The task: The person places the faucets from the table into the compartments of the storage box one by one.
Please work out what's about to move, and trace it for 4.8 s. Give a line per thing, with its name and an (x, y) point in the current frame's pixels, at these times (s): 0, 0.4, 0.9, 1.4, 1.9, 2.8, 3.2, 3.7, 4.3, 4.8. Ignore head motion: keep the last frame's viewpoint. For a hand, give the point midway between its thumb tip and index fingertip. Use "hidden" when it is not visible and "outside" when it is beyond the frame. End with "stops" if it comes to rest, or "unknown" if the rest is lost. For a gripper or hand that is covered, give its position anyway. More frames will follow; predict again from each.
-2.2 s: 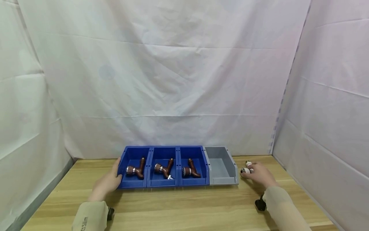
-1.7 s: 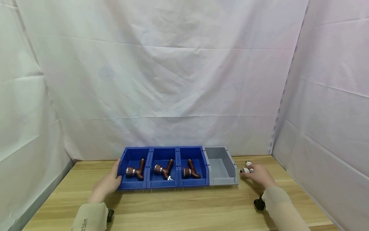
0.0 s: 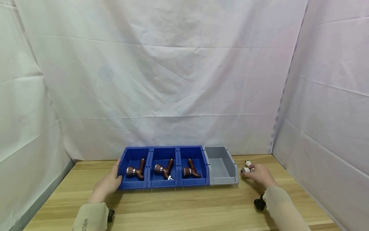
white faucet: (250, 169) (251, 168) (250, 166) (251, 164) (251, 164) (253, 162) (254, 161) (253, 160) (251, 157) (250, 157)
right hand: (246, 173) (247, 172) (246, 169) (247, 167) (247, 167) (248, 165) (249, 164) (248, 164) (246, 161) (245, 160)

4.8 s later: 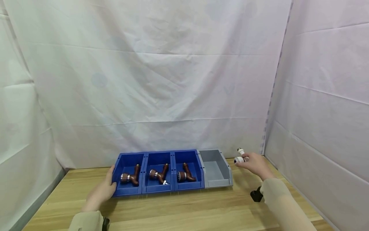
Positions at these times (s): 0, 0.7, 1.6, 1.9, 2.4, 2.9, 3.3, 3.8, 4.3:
white faucet: (243, 158) (239, 157) (235, 155) (233, 155) (231, 155) (229, 154) (227, 154) (224, 154) (220, 155)
right hand: (239, 161) (235, 161) (230, 159) (229, 158) (227, 159) (225, 159) (223, 158) (220, 159) (216, 159)

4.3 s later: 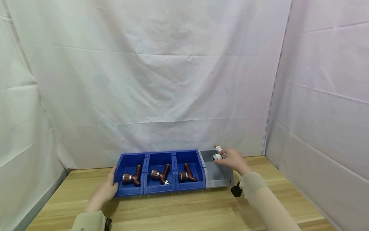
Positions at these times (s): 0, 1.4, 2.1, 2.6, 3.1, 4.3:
white faucet: (221, 155) (216, 157) (215, 159) (214, 160) (214, 162) (213, 164)
right hand: (217, 159) (211, 163) (210, 164) (209, 166) (209, 168) (211, 170)

